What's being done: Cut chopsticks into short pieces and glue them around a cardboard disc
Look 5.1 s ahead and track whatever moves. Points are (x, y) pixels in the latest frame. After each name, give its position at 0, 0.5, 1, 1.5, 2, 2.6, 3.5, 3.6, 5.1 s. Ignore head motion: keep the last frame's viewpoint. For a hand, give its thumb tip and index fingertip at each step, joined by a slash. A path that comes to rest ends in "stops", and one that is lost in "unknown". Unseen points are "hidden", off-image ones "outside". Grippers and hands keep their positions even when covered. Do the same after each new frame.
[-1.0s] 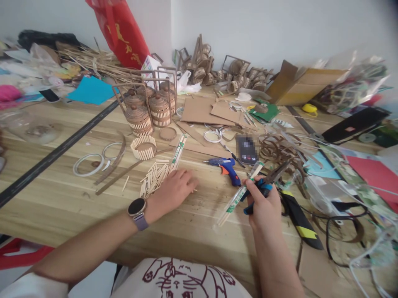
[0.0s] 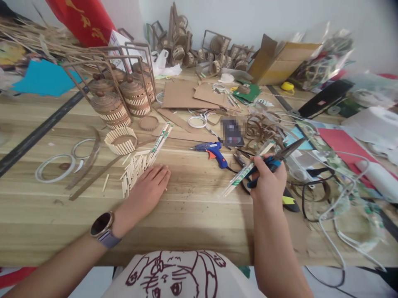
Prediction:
blue-handled pliers: (272, 163) (245, 166) (244, 169) (247, 169) (211, 184) (245, 202) (207, 195) (196, 193) (203, 180)
clear and green chopstick wrapper: (246, 171) (221, 184) (220, 180) (219, 181) (207, 196) hidden hidden hidden hidden
wooden chopstick: hidden hidden hidden hidden (196, 160) (169, 173) (182, 184) (175, 175) (178, 160)
wooden chopstick: hidden hidden hidden hidden (192, 152) (170, 164) (185, 178) (175, 169) (185, 171)
left hand: (162, 182)/(170, 174) (182, 188)/(179, 198) (206, 194)/(206, 212) (201, 198)/(199, 211) (187, 176)/(193, 186) (158, 160)/(163, 168) (181, 170)/(185, 181) (179, 170)/(184, 180) (187, 175)/(189, 185)
right hand: (255, 156)/(266, 158) (231, 160)/(238, 160) (227, 162)/(236, 159) (235, 161)/(232, 166) (199, 186)/(199, 189) (237, 201)/(239, 206) (203, 196)/(203, 199) (191, 200)/(190, 202) (186, 188)/(190, 174)

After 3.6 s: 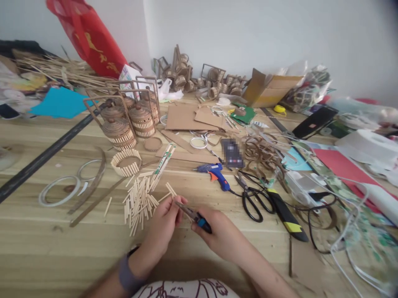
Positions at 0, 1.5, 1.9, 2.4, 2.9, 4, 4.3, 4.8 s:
blue-handled pliers: (199, 219) (206, 205) (200, 211) (224, 232) (216, 232) (217, 227) (232, 199) (229, 193)
wooden chopstick: (178, 199) (181, 184) (182, 183) (199, 192) (211, 206) (210, 199) (186, 180) (191, 182)
wooden chopstick: (180, 199) (190, 201) stops
short chopstick piece: hidden (184, 211) (185, 209) (193, 219) (198, 230) (198, 224) (184, 207) (187, 209)
left hand: (182, 195)/(187, 204) (190, 200)/(192, 210) (192, 201)/(194, 211) (200, 214)/(201, 230) (205, 229)/(204, 245) (202, 219)/(202, 240) (189, 200)/(193, 209) (194, 204)/(195, 216)
right hand: (194, 227)/(193, 229) (189, 214)/(193, 198) (188, 220)/(189, 203) (216, 245)/(212, 241) (208, 249)/(206, 248) (212, 239)/(207, 239) (232, 208)/(224, 199) (232, 201)/(223, 190)

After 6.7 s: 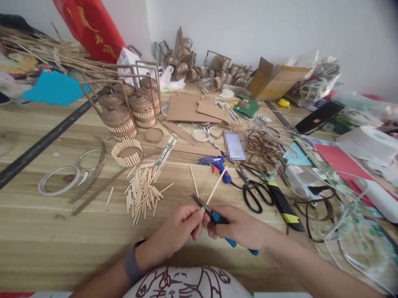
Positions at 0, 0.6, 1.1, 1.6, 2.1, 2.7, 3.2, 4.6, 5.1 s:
blue-handled pliers: (215, 217) (238, 193) (245, 161) (243, 154) (242, 138) (238, 167) (227, 216) (215, 216) (224, 201)
wooden chopstick: (213, 193) (192, 170) (194, 174) (195, 173) (195, 174) (195, 172) (205, 185) (212, 191) (208, 183)
short chopstick piece: (201, 214) (187, 197) (189, 197) (189, 197) (189, 197) (189, 196) (197, 206) (200, 212) (194, 201)
left hand: (206, 211)/(203, 227) (192, 194)/(195, 205) (194, 193)/(195, 205) (194, 192)/(195, 205) (194, 192)/(195, 205) (194, 192)/(196, 205) (199, 200)/(203, 212) (203, 211)/(203, 225) (194, 200)/(195, 211)
right hand: (216, 234)/(211, 229) (236, 200)/(229, 196) (245, 165)/(241, 162) (245, 156)/(241, 153) (241, 143)/(237, 140) (234, 177)/(228, 173) (224, 229)/(217, 224) (214, 230)/(209, 227) (215, 203)/(214, 199)

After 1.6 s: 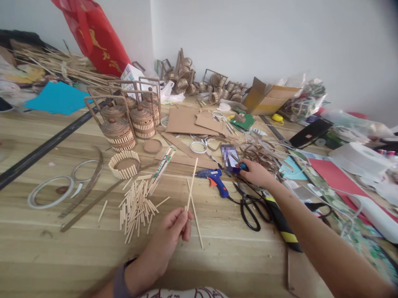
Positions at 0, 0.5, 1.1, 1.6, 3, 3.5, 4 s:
blue-handled pliers: (240, 167) (238, 151) (234, 182) (224, 235) (211, 234) (221, 218) (205, 212)
wooden chopstick: (192, 187) (192, 188) (192, 186) (202, 200) (209, 206) (205, 199) (211, 207)
short chopstick piece: (185, 213) (185, 213) (185, 212) (193, 223) (196, 230) (190, 217) hidden
left hand: (190, 208)/(191, 222) (190, 208)/(191, 222) (190, 208)/(192, 222) (196, 217)/(199, 230) (199, 228)/(199, 245) (190, 217)/(191, 228) (187, 219)/(189, 224)
right hand: (242, 169)/(238, 167) (237, 156)/(234, 153) (230, 193)/(225, 188) (221, 250)/(214, 244) (210, 250)/(205, 247) (212, 220)/(210, 215) (200, 213)/(198, 209)

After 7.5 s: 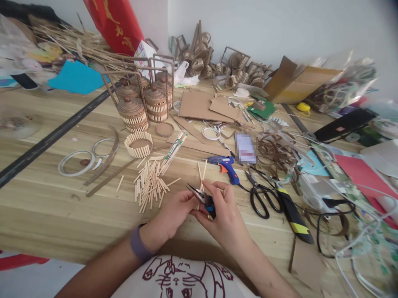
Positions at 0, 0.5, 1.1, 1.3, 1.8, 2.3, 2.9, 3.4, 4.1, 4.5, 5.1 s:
blue-handled pliers: (208, 204) (217, 203) (208, 208) (223, 211) (219, 214) (217, 213) (218, 216) (217, 214) (215, 215) (228, 204) (207, 194)
wooden chopstick: (202, 186) (191, 169) (201, 175) (200, 176) (212, 193) (212, 193) (212, 195) (212, 195) (212, 195) (205, 176) (212, 195)
short chopstick piece: (194, 202) (190, 189) (197, 196) (194, 195) (201, 205) (201, 206) (202, 207) (202, 205) (202, 206) hidden hidden
left hand: (207, 194)/(204, 205) (196, 184)/(197, 196) (203, 191)/(202, 202) (202, 190)/(203, 200) (211, 203)/(211, 222) (209, 204)/(207, 223) (209, 205)/(205, 227) (208, 202)/(206, 220) (204, 205)/(202, 224) (197, 190)/(195, 206) (191, 201)/(192, 204)
right hand: (197, 208)/(201, 182) (211, 204)/(206, 209) (206, 224)/(199, 213) (221, 228)/(213, 217) (224, 233)/(212, 226) (223, 235)/(211, 226) (224, 235)/(214, 229) (222, 236)/(211, 227) (220, 233)/(213, 227) (221, 210)/(219, 208) (207, 198)/(205, 193)

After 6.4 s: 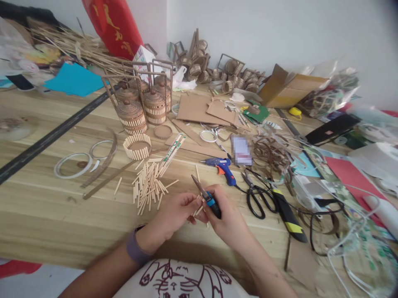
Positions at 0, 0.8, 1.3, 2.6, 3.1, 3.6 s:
blue-handled pliers: (210, 200) (214, 202) (201, 202) hidden (218, 218) (217, 218)
wooden chopstick: (201, 209) (201, 208) (201, 188) (211, 201) stops
short chopstick piece: hidden (195, 214) hidden (202, 207) stops
left hand: (207, 198)/(203, 211) (207, 203)/(204, 214) (205, 200)/(205, 201) (211, 209)/(206, 224) (211, 209)/(205, 227) (210, 208)/(203, 225)
right hand: (206, 204)/(204, 201) (207, 205)/(204, 195) (196, 209)/(198, 189) unknown

